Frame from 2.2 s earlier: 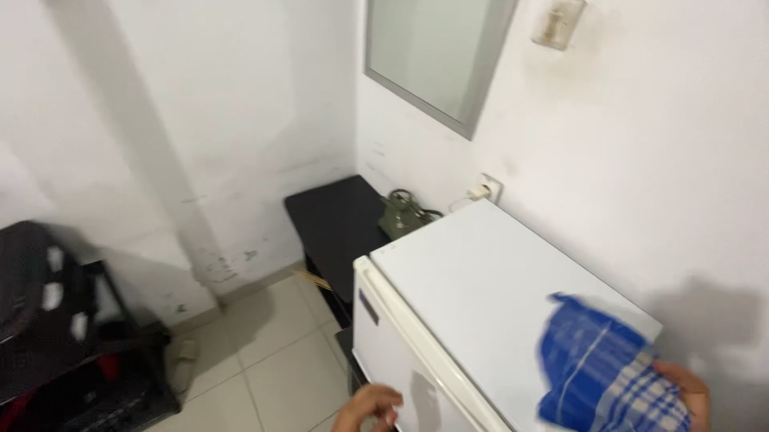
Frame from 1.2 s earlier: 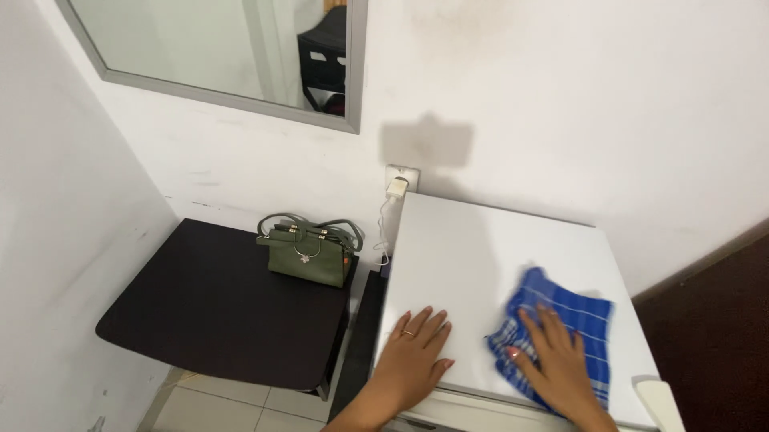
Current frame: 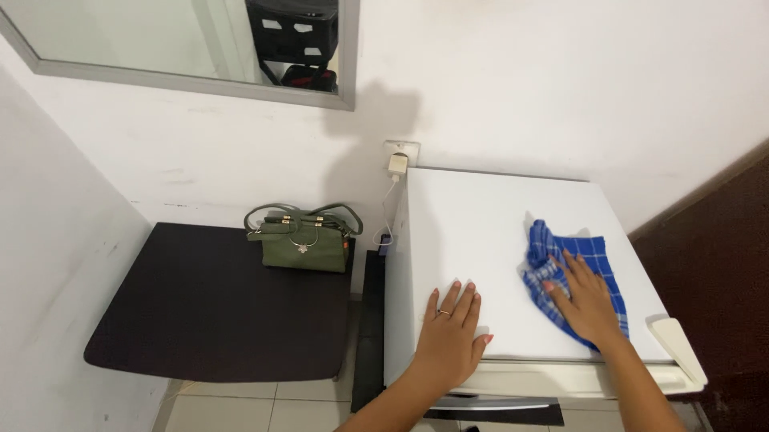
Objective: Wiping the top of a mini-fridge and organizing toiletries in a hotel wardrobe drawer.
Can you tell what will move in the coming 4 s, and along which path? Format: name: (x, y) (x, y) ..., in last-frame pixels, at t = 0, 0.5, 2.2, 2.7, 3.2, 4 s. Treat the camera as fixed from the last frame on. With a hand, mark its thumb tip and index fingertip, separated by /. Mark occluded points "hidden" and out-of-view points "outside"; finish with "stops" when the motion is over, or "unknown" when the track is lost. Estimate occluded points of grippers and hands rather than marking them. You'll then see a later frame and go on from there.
blue plaid cloth: (574, 282) (495, 278) outside outside outside outside
left hand: (487, 335)/(475, 295) (474, 316)/(442, 277) outside outside outside outside
right hand: (543, 284)/(551, 257) (472, 291)/(477, 258) outside unknown

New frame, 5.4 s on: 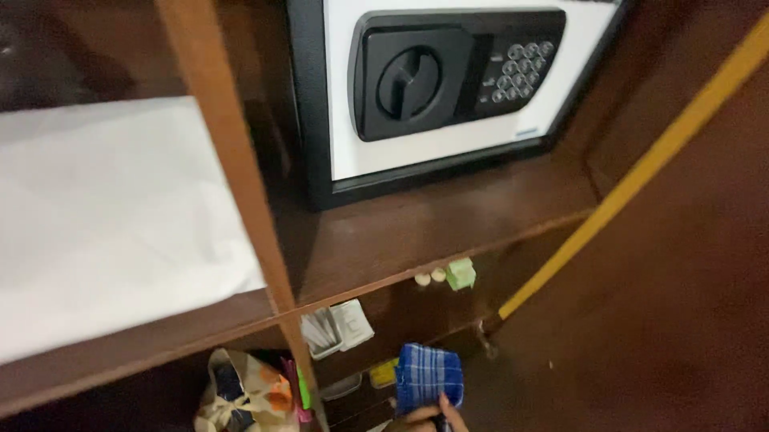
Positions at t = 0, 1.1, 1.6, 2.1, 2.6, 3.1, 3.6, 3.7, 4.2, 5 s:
blue plaid cloth: (429, 378) (437, 382) (437, 397) (493, 385) (434, 380) (415, 352) (419, 342) (419, 335) (420, 372) (471, 380)
left hand: (440, 428)/outside (396, 425)/(384, 399) (381, 411)/(383, 382) (378, 417)/(381, 391) (378, 422)/(380, 399) (376, 423)/(379, 399) stops
right hand: (452, 391)/(446, 376) (451, 377)/(452, 356) (450, 387)/(444, 379) (490, 388)/(498, 371) (417, 378)/(416, 355) (401, 344)/(391, 320) (405, 326)/(385, 311) (405, 315)/(390, 298) (407, 350)/(389, 332) (465, 366)/(459, 345)

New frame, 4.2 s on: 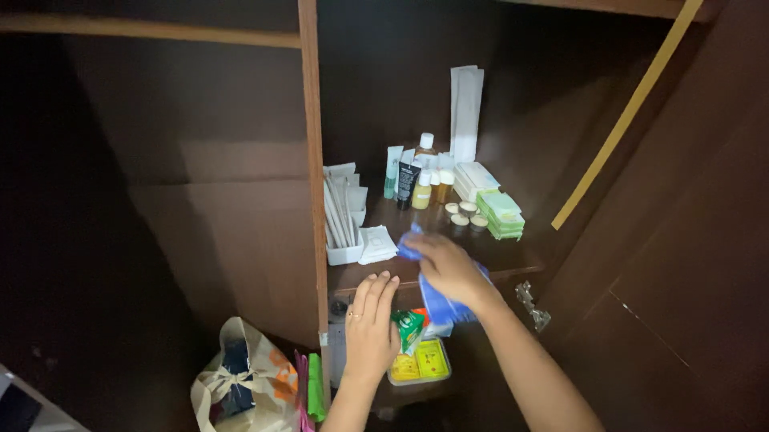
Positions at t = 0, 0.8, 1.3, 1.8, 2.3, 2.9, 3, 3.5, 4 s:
blue plaid cloth: (440, 282) (494, 290) (462, 292) (470, 288) (476, 290) (455, 298) (491, 297) (410, 373) (415, 358)
stack of flat white sachets: (376, 245) (376, 245) (376, 245) (393, 235) (402, 235) stops
left hand: (386, 320)/(393, 278) (385, 319)/(394, 276) (392, 304)/(402, 272) (388, 265)/(398, 253) (396, 293)/(413, 257) (368, 331)/(367, 291) (357, 331)/(359, 301) (334, 302)/(315, 276) (331, 302)/(311, 277)
right hand: (429, 255)/(413, 235) (489, 271)/(483, 250) (463, 273)/(451, 258) (473, 266)/(464, 253) (480, 265)/(472, 252) (458, 283)/(454, 259) (486, 277)/(483, 254) (434, 330)/(425, 316) (425, 304)/(413, 321)

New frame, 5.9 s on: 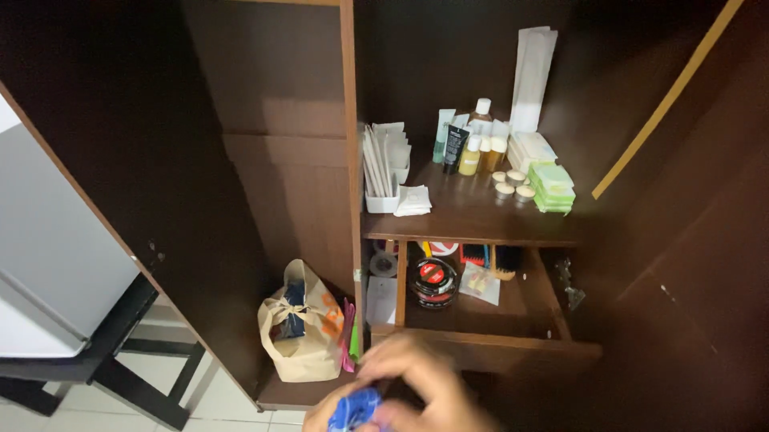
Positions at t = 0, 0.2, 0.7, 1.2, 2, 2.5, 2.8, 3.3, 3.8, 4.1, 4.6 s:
blue plaid cloth: (356, 412) (369, 414) (419, 390) (420, 387) (416, 383) (417, 382) (414, 383) (413, 392) (417, 397) stops
stack of black shoe polish tins: (434, 281) (434, 281) (432, 287) (441, 288) (452, 205) stops
wooden shoe brush: (505, 262) (505, 262) (505, 262) (505, 262) (505, 262) (505, 262) (505, 262) hidden hidden hidden (480, 276)
left hand: outside/(364, 400) (370, 405)/(369, 386) (408, 377)/(427, 348) (409, 369)/(422, 344) (420, 378)/(423, 357) (417, 379)/(417, 355) (407, 374)/(413, 351) (401, 378)/(412, 352) (402, 374)/(412, 347) stops
right hand: (377, 407)/(374, 377) (431, 297)/(432, 264) (431, 324)/(423, 259) (447, 321)/(430, 260) (448, 232)/(450, 179) (447, 210)/(462, 173) (480, 278)/(500, 269) (485, 282)/(486, 261) (491, 284)/(485, 249) (485, 295)/(478, 249) (501, 295)/(499, 267)

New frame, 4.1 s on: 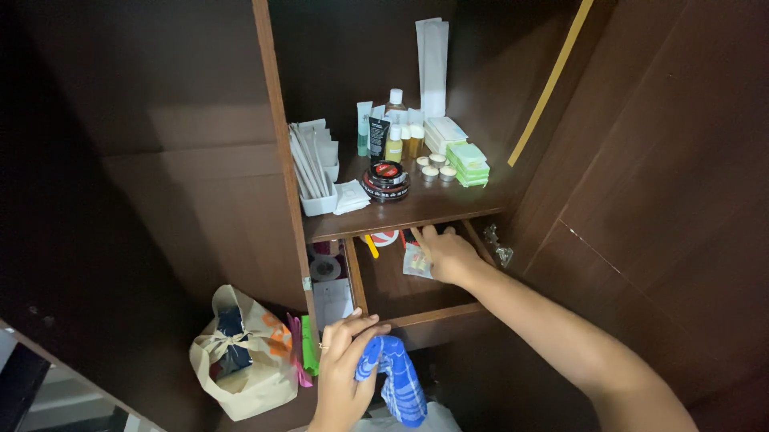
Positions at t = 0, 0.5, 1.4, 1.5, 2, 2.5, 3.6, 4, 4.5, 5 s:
wooden shoe brush: hidden (432, 245) (448, 193) stops
blue shoe brush: (440, 235) (440, 235) (440, 235) (440, 235) (437, 246) (434, 256) (432, 269) (431, 270) (458, 170) (445, 179)
right hand: (436, 265)/(422, 223) (452, 260)/(446, 233) (456, 208)/(445, 182) (447, 214)/(441, 196) (449, 262)/(427, 231) (440, 269)/(424, 242) (435, 278)/(438, 251) (433, 288)/(442, 268) (449, 190)/(453, 162) (442, 195)/(434, 166)

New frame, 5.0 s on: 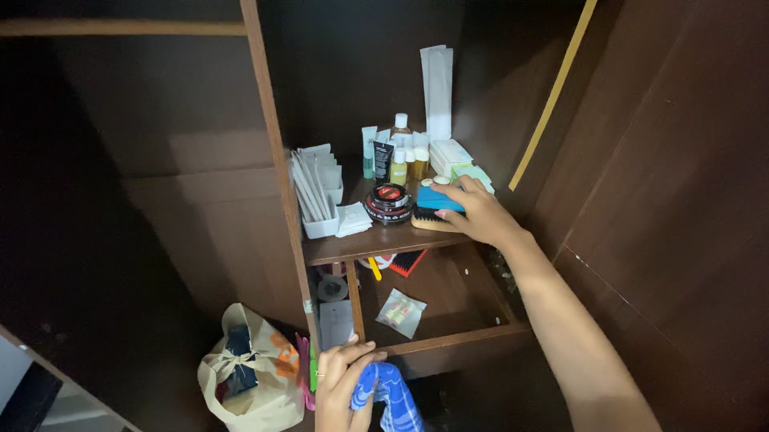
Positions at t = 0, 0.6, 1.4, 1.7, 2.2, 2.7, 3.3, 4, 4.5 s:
red shoe brush: (407, 263) (403, 266) (408, 272) (410, 276) (408, 274) (435, 190) (448, 183) (456, 184) (456, 184)
right hand: (440, 215)/(432, 186) (413, 288)/(400, 263) (420, 271)/(419, 263) (425, 287)/(426, 271) (422, 284)/(428, 267) (445, 204)/(449, 181) (456, 194)/(453, 167) (400, 295)/(386, 278) (383, 277)/(377, 270)

